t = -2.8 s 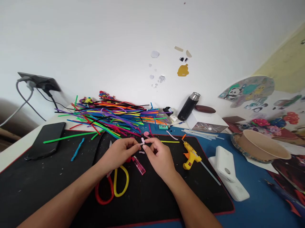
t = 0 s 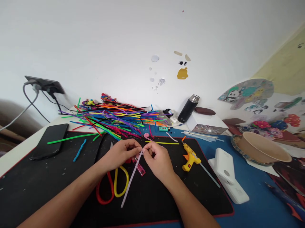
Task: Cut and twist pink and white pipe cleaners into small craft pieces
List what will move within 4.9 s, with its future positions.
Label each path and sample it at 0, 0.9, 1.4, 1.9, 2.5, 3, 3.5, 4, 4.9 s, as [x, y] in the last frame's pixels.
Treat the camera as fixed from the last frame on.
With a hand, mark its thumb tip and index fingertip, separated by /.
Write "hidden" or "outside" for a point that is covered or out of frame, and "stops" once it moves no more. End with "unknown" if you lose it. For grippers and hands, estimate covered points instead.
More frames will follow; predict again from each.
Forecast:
long pale pink pipe cleaner: [133, 175] [136, 171] [126, 167] [121, 167] [127, 161] [130, 157] [124, 158] [124, 160] [135, 140]
left hand: [144, 148]/[141, 152] [145, 146]/[141, 151] [145, 146]/[142, 150] [144, 145]/[140, 151] [144, 149]/[140, 152] [138, 142]/[139, 142] [143, 153]/[146, 154] [143, 148]/[143, 151] [139, 138]/[138, 140]
right hand: [145, 150]/[144, 152] [145, 147]/[144, 150] [144, 148]/[145, 151] [142, 148]/[143, 153] [142, 148]/[144, 150] [150, 143]/[151, 147] [153, 144]/[153, 146] [150, 144]/[151, 148] [156, 137]/[157, 142]

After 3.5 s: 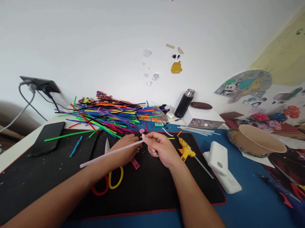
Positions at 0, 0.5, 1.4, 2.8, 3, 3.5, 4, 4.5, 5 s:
long pale pink pipe cleaner: [114, 152] [115, 154] [127, 136] [113, 149] [114, 149] [113, 152] [111, 151] [110, 149] [108, 153]
tiny pale pink pipe cleaner piece: hidden hidden hidden [129, 134] [131, 135] [130, 137] [132, 137] [132, 139] [134, 139]
left hand: [138, 149]/[141, 149] [137, 143]/[137, 146] [133, 133]/[132, 136] [133, 130]/[130, 133] [134, 134]/[131, 132] [132, 134]/[131, 134] [134, 135]/[134, 135] [135, 137]/[135, 138] [136, 138]/[137, 138]
right hand: [143, 138]/[145, 141] [141, 139]/[143, 142] [148, 132]/[150, 137] [140, 138]/[142, 142] [138, 138]/[142, 143] [137, 139]/[140, 144] [136, 139]/[139, 143] [134, 140]/[136, 145] [134, 140]/[136, 146]

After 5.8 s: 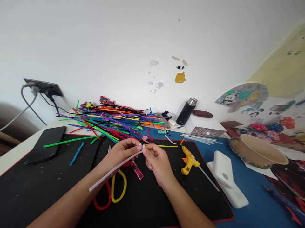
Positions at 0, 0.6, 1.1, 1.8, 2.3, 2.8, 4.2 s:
long pale pink pipe cleaner: [118, 167] [116, 162] [118, 158] [116, 160] [115, 163] [115, 163] [122, 162]
left hand: [144, 147]/[140, 149] [141, 142]/[138, 146] [141, 143]/[138, 147] [143, 145]/[140, 149] stops

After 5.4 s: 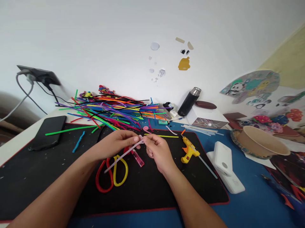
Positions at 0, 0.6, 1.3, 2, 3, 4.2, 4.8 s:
long pale pink pipe cleaner: [124, 155] [112, 146] [115, 147] [136, 129] [142, 136] [142, 139] [141, 140]
pink lighter: [138, 158] [135, 155] [139, 152] [144, 141] [150, 139] [149, 140] [152, 137]
left hand: [141, 138]/[140, 146] [130, 124]/[125, 135] [135, 128]/[129, 138] [140, 133]/[137, 140] [142, 139]/[138, 146] [142, 138]/[141, 141] [143, 142]/[140, 149]
right hand: [143, 137]/[143, 141] [133, 158]/[137, 154] [134, 150]/[140, 153] [142, 138]/[142, 147] [142, 139]/[144, 138] [142, 138]/[141, 142] [144, 137]/[140, 138]

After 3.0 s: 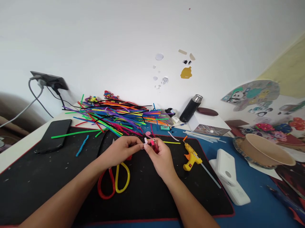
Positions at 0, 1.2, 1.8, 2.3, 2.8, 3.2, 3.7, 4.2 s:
long pale pink pipe cleaner: [145, 142] [145, 144] [144, 146] [146, 145] [131, 170] [143, 162] [144, 163] [146, 166]
pink lighter: [153, 144] [152, 146] [155, 143] [158, 140] [155, 141] [151, 142] [149, 147] [148, 148]
left hand: [145, 145]/[141, 152] [145, 143]/[143, 146] [146, 148]/[143, 154] [146, 146]/[144, 150] [147, 143]/[142, 150] [144, 137]/[141, 139] [146, 140]/[142, 144] [148, 144]/[144, 148]
right hand: [145, 144]/[146, 144] [145, 144]/[144, 148] [147, 142]/[143, 144] [150, 140]/[150, 145] [149, 140]/[149, 147] [147, 141]/[145, 149] [143, 145]/[145, 155] [142, 147]/[143, 157]

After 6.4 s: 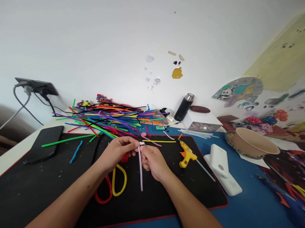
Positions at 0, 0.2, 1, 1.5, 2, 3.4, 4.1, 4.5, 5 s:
long pale pink pipe cleaner: [141, 165] [141, 160] [134, 160] [131, 155] [140, 147] [137, 143] [138, 146] [138, 147] [136, 149]
pink lighter: [143, 146] [145, 145] [152, 141] [155, 141] [152, 142] [140, 152] [141, 151] [141, 152] [139, 153]
left hand: [142, 144]/[138, 149] [140, 140]/[137, 146] [141, 142]/[139, 145] [140, 141]/[141, 152] [140, 145]/[138, 152] [140, 144]/[135, 149] [141, 147]/[137, 151] [140, 148]/[136, 152] [139, 151]/[133, 154]
right hand: [138, 145]/[143, 155] [143, 142]/[146, 154] [145, 141]/[146, 146] [146, 141]/[147, 144] [144, 142]/[143, 145] [134, 153]/[142, 162] stops

